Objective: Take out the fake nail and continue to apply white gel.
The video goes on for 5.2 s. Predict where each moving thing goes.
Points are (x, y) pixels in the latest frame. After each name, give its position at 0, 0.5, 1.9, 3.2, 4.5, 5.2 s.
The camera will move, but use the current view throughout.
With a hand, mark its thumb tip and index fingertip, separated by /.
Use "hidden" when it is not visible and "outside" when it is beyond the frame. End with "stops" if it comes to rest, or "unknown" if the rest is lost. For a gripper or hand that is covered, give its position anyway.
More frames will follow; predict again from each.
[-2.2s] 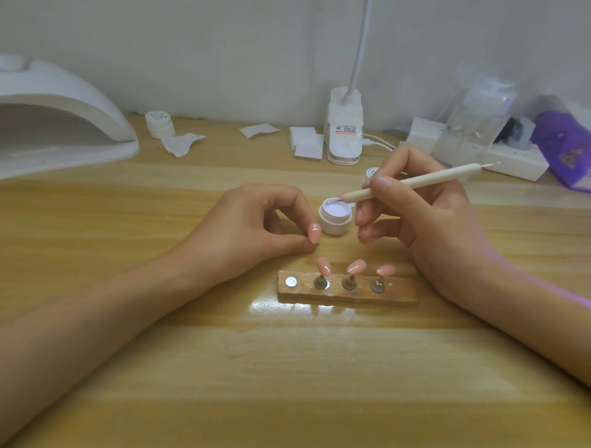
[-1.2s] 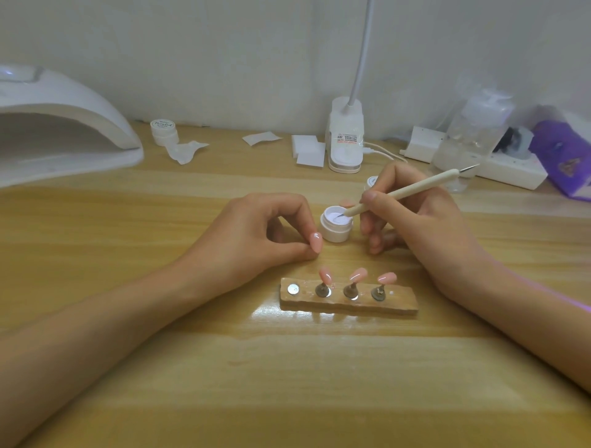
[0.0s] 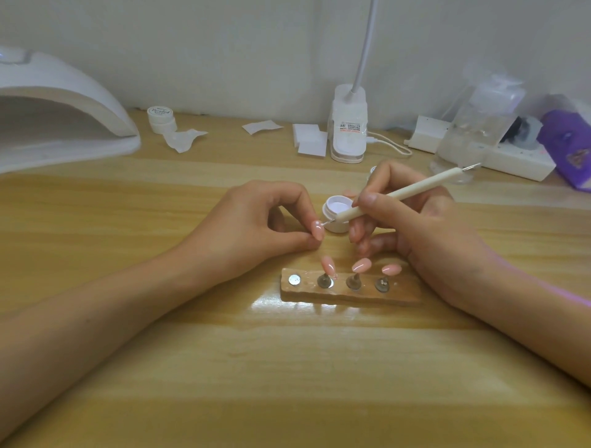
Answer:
cream double-ended dotting tool: (403, 193) (397, 196) (408, 192) (402, 197) (406, 192) (425, 183)
right hand: (353, 195)/(373, 211) (347, 201)/(363, 215) (358, 191)/(378, 208) (350, 201)/(370, 215) (355, 191)/(374, 209) (380, 177)/(397, 197)

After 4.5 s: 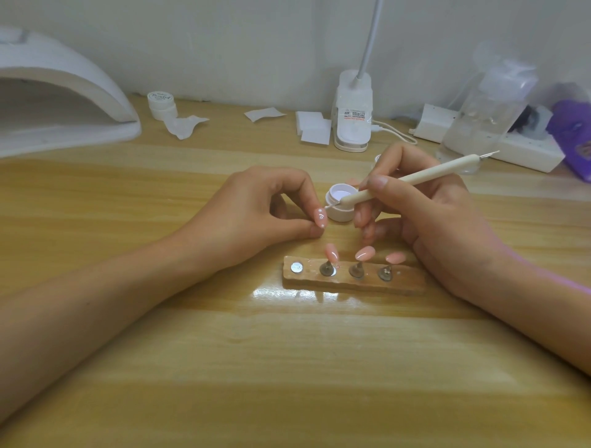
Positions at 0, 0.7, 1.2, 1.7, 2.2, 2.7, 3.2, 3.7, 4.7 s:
cream double-ended dotting tool: (413, 178) (433, 169) (440, 164) (440, 164) (443, 164) (443, 162) (451, 151) (409, 166) (433, 153)
pink fake nail on metal peg: (320, 218) (319, 219) (300, 253) (298, 252) (298, 245) (294, 252) stops
pink fake nail on metal peg: (331, 254) (331, 254) (331, 254) (331, 254) (331, 254) (326, 250) (326, 267) (324, 178) (322, 209)
left hand: (328, 232)/(320, 224) (328, 235)/(320, 225) (313, 272)/(306, 259) (303, 268)/(303, 256) (305, 264)/(301, 253) (325, 276)/(328, 264) (331, 266)/(326, 272) (341, 191)/(319, 186) (321, 221)/(322, 215)
right hand: (360, 177)/(380, 195) (386, 163)/(403, 183) (396, 161)/(414, 179) (399, 160)/(413, 178) (408, 157)/(418, 175) (408, 156)/(417, 173) (399, 144)/(419, 164) (365, 170)/(384, 181) (387, 146)/(398, 159)

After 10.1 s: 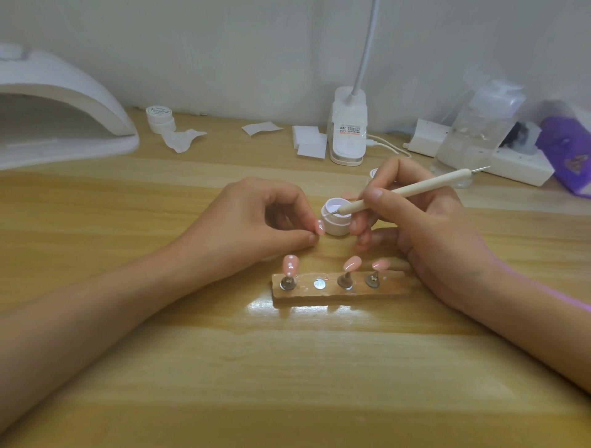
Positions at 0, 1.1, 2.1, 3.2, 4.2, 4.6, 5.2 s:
cream double-ended dotting tool: (406, 191) (405, 183) (432, 167) (400, 196) (401, 197) (407, 193) (408, 190)
right hand: (359, 192)/(377, 206) (362, 182)/(379, 198) (400, 156)/(409, 177) (360, 198)/(371, 213) (353, 199)/(371, 213) (362, 193)/(377, 209) (363, 187)/(379, 203)

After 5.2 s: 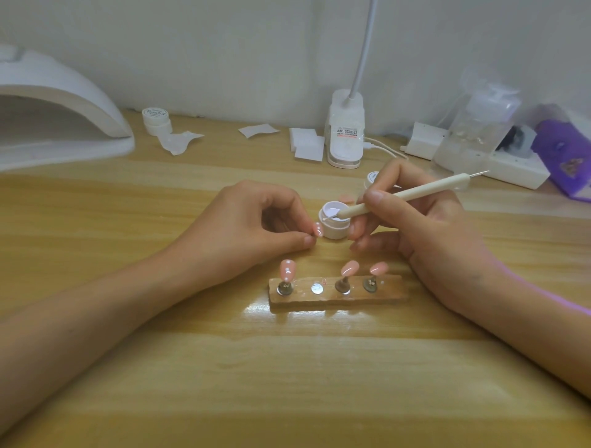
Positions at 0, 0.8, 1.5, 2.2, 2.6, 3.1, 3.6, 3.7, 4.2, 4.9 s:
cream double-ended dotting tool: (405, 195) (396, 199) (411, 190) (422, 180) (421, 181) (420, 182) (425, 180) (436, 177) (405, 185) (420, 178)
pink fake nail on metal peg: (318, 230) (317, 230) (318, 231) (300, 168) (334, 286) (316, 274) (306, 281) stops
pink fake nail on metal peg: (349, 270) (349, 270) (349, 270) (349, 270) (349, 270) (349, 270) (348, 271) (350, 276) (340, 281) (319, 220)
left hand: (317, 243)/(316, 239) (317, 243)/(316, 239) (317, 243)/(316, 239) (320, 188)/(311, 177) (353, 292)/(342, 291) (319, 286)/(321, 287) (357, 280)/(346, 282) (359, 278)/(343, 281) (344, 291)/(335, 287) (327, 232)/(317, 226)
right hand: (361, 191)/(376, 208) (357, 200)/(369, 215) (371, 183)/(377, 198) (389, 171)/(396, 191) (386, 177)/(391, 195) (383, 177)/(391, 193) (390, 172)/(395, 190) (397, 168)/(405, 187) (363, 185)/(378, 200) (375, 173)/(387, 191)

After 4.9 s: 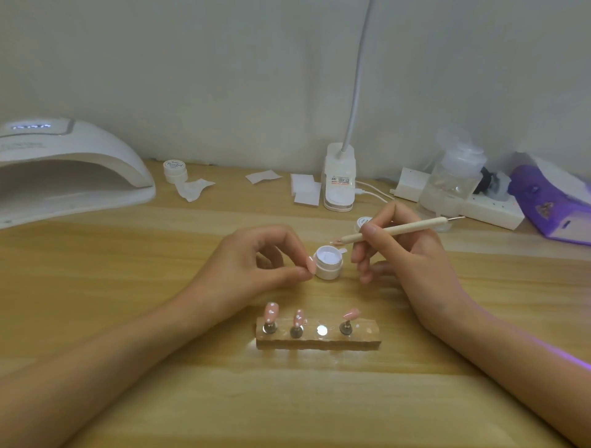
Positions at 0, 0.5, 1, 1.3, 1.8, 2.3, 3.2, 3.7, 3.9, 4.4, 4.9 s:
cream double-ended dotting tool: (396, 230) (382, 237) (380, 239) (395, 229) (402, 226) (378, 248) stops
pink fake nail on metal peg: (311, 265) (314, 282) stops
left hand: (318, 276)/(309, 271) (311, 291)/(314, 286) (312, 293)/(310, 289) stops
right hand: (358, 225)/(369, 240) (349, 236)/(360, 247) (346, 239)/(356, 249) (362, 223)/(370, 239) (370, 221)/(383, 233) (343, 247)/(356, 261) (339, 253)/(350, 265) (340, 253)/(348, 264) (334, 252)/(350, 266) stops

